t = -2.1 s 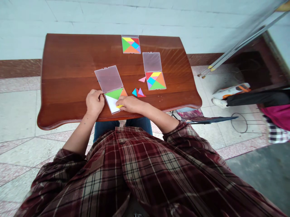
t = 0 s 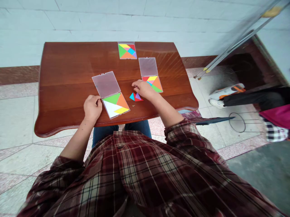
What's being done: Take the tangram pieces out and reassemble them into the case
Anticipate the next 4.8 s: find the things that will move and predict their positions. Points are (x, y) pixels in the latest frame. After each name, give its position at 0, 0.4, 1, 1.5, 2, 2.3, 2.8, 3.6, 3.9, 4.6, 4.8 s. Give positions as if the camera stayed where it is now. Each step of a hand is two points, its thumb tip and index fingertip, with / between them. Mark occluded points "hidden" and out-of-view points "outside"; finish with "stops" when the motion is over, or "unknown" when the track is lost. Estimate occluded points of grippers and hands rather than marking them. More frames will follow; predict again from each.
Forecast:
red triangle tangram piece: (136, 98) (135, 97) (135, 95) (141, 88) (136, 93) (134, 91) (137, 88) (139, 89) (134, 93) (110, 109) (112, 107)
small purple triangle tangram piece: (138, 96) (138, 96) (138, 96) (145, 90) (141, 96) (139, 95) (140, 100) stops
right hand: (136, 89)/(131, 88) (135, 103)/(134, 96) (134, 101)/(132, 94) (139, 95)/(138, 85) (134, 99)/(133, 89) (133, 97)/(132, 87) (133, 89)/(137, 89) (132, 92)/(137, 91) (131, 90)/(134, 91) (113, 104)/(111, 104) (114, 101)/(114, 99)

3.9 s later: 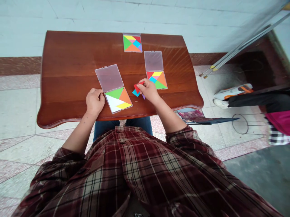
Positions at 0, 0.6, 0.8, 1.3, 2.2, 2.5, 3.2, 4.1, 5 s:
red triangle tangram piece: (138, 87) (114, 103) (115, 101) (114, 102) (113, 101) (115, 103) (113, 105) stops
right hand: (134, 85)/(138, 86) (116, 98)/(114, 98) (117, 96)/(116, 93) (114, 96)/(115, 96) (114, 98)/(116, 97) (112, 98)/(114, 98) (113, 102)/(111, 104) (113, 105)/(111, 104) (113, 106)/(109, 101)

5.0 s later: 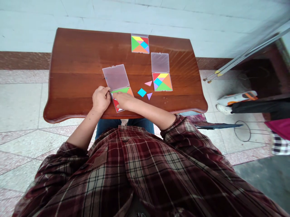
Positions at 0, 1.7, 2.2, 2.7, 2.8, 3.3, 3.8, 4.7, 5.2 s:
right hand: (118, 104)/(114, 100) (115, 104)/(115, 99) (117, 106)/(114, 99) (116, 105)/(115, 101) (117, 105)/(117, 103) (119, 101)/(114, 101) (113, 101)/(116, 102) (113, 105)/(115, 105) (117, 104)/(116, 107)

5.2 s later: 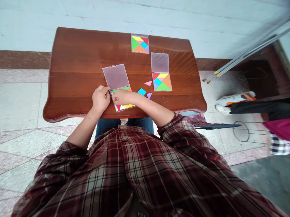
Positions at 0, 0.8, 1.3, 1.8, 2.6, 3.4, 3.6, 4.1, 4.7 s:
red triangle tangram piece: (118, 107) (118, 95) (116, 96) (114, 97) stops
small purple triangle tangram piece: (149, 95) (149, 95) (149, 95) (149, 95) (149, 95) (150, 94) (152, 95) (151, 98) (134, 100)
right hand: (117, 104)/(116, 106) (120, 92)/(119, 94) (120, 94)/(119, 98) (118, 95)/(120, 100) (118, 98)/(116, 99) (149, 98)/(148, 94) (149, 98)/(149, 95) (150, 99)/(153, 99) (134, 100)/(136, 100)

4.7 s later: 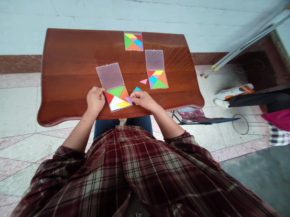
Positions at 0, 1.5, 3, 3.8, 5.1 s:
small purple triangle tangram piece: (129, 100) (114, 106) (115, 109) stops
right hand: (130, 100)/(131, 100) (117, 104)/(114, 106) (118, 108)/(116, 110) (119, 107)/(114, 106) (143, 83)/(142, 83)

